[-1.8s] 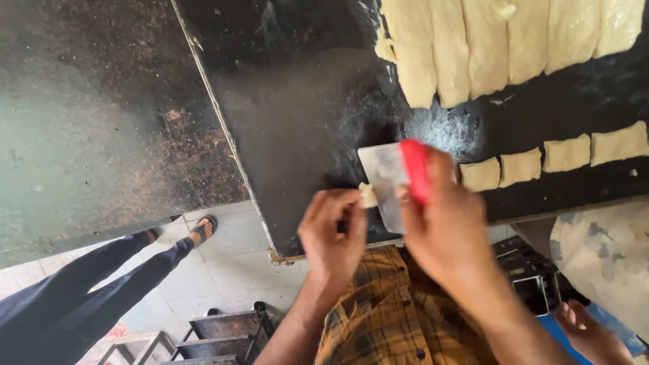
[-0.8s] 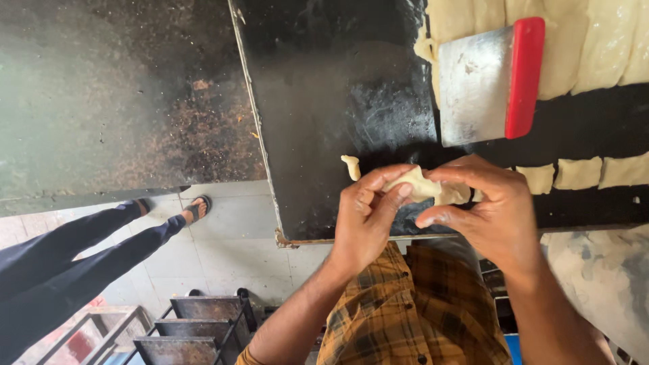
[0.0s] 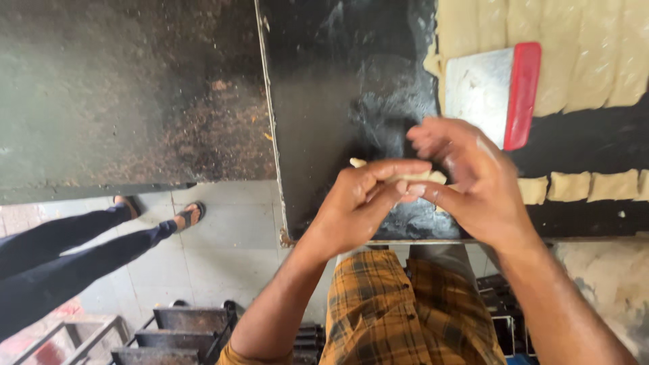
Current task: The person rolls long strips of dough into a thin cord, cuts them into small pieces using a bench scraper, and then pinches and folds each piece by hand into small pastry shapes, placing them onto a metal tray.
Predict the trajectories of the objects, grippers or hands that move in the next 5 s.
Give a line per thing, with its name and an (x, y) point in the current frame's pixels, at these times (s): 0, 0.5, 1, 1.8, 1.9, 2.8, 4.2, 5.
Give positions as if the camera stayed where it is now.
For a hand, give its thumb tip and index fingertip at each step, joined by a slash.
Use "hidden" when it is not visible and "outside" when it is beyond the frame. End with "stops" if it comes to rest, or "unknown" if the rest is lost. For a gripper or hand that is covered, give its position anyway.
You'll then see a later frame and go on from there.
small dough scrap: (358, 162) (358, 162) (358, 162) (377, 149) (377, 144) (386, 152) stops
small cut dough piece: (421, 178) (420, 183) (406, 191) (336, 199) (340, 189) (472, 207) outside outside
left hand: (406, 184)/(423, 164) (418, 195)/(414, 160) (400, 203)/(412, 170) (338, 206)/(336, 175) (340, 200)/(340, 171) (457, 206)/(474, 175) outside outside
right hand: (414, 186)/(427, 124) (435, 180)/(433, 168) (414, 223)/(407, 200) (378, 174)/(371, 158) (384, 178)/(373, 158) (484, 216)/(478, 199) outside outside

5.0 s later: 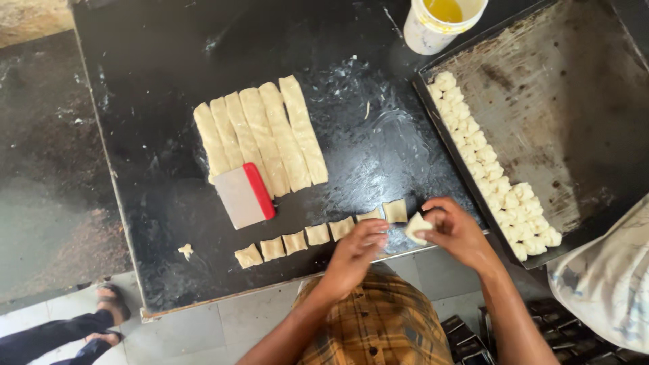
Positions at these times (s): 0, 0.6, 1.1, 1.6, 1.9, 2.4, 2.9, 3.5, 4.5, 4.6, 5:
small cut dough piece: (418, 228) (399, 240) (379, 245) (351, 251) (371, 252) (458, 235) (481, 213) (513, 182) stops
small cut dough piece: (396, 211) (396, 211) (396, 211) (396, 211) (396, 211) (396, 211) (396, 211) (395, 238) (358, 258) stops
left hand: (384, 242)/(386, 226) (391, 238)/(401, 230) (381, 255)/(384, 241) (346, 251)/(357, 237) (361, 256)/(377, 239) (430, 228)/(446, 226) (403, 232)/(414, 230) (375, 252)/(374, 233) (352, 266)/(360, 258) (351, 265)/(356, 255) (355, 259)/(362, 251)
right hand: (420, 233)/(422, 215) (407, 258)/(402, 239) (396, 250)/(384, 236) (357, 268)/(346, 253) (365, 259)/(368, 238) (471, 238)/(466, 224) (551, 189)/(551, 169) (399, 245)/(399, 227) (360, 266)/(357, 242) (364, 264)/(357, 249) (361, 264)/(357, 252)

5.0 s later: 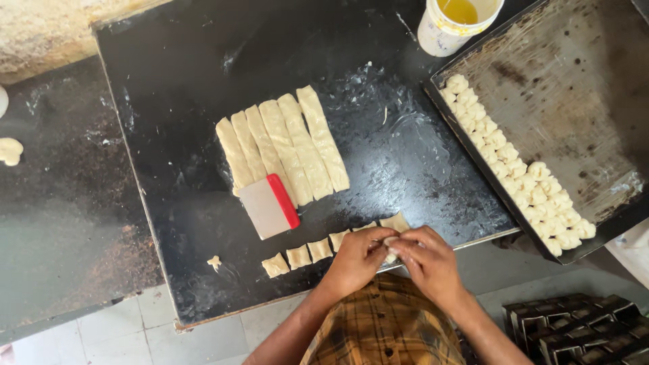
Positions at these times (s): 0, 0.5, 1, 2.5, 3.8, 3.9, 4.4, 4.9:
small cut dough piece: (391, 246) (427, 229) (539, 149) (519, 157) stops
small cut dough piece: (394, 222) (394, 222) hidden (375, 243) (441, 226) (457, 217) (516, 187) (538, 119)
left hand: (391, 248)/(396, 239) (418, 229)/(431, 225) (466, 200)/(458, 186) (375, 244)/(379, 235) (424, 226)/(432, 215) (442, 220)/(450, 212) (479, 179)/(490, 174) (436, 199)/(439, 192)
right hand: (396, 253)/(392, 241) (436, 225)/(424, 199) (536, 155)/(531, 143) (384, 243)/(376, 232) (442, 246)/(436, 229) (459, 237)/(457, 225) (511, 197)/(497, 183) (528, 122)/(520, 115)

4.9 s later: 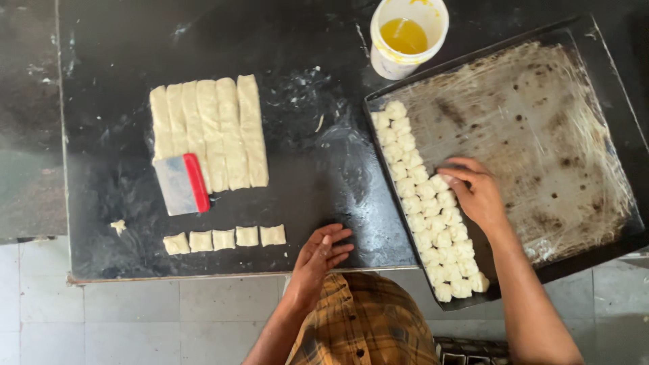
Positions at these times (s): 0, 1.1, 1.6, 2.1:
small dough scrap: (119, 226) (119, 226) (128, 246) hidden
small cut dough piece: (441, 182) (329, 193) stops
small cut dough piece: (273, 235) (226, 254) (127, 289) (199, 240)
left hand: (326, 236)/(340, 228) (199, 259)/(209, 248) (106, 300)/(99, 290) (172, 255)/(179, 237)
right hand: (448, 179)/(443, 170) (212, 244)/(208, 233) (118, 251)/(108, 247) (192, 250)/(177, 248)

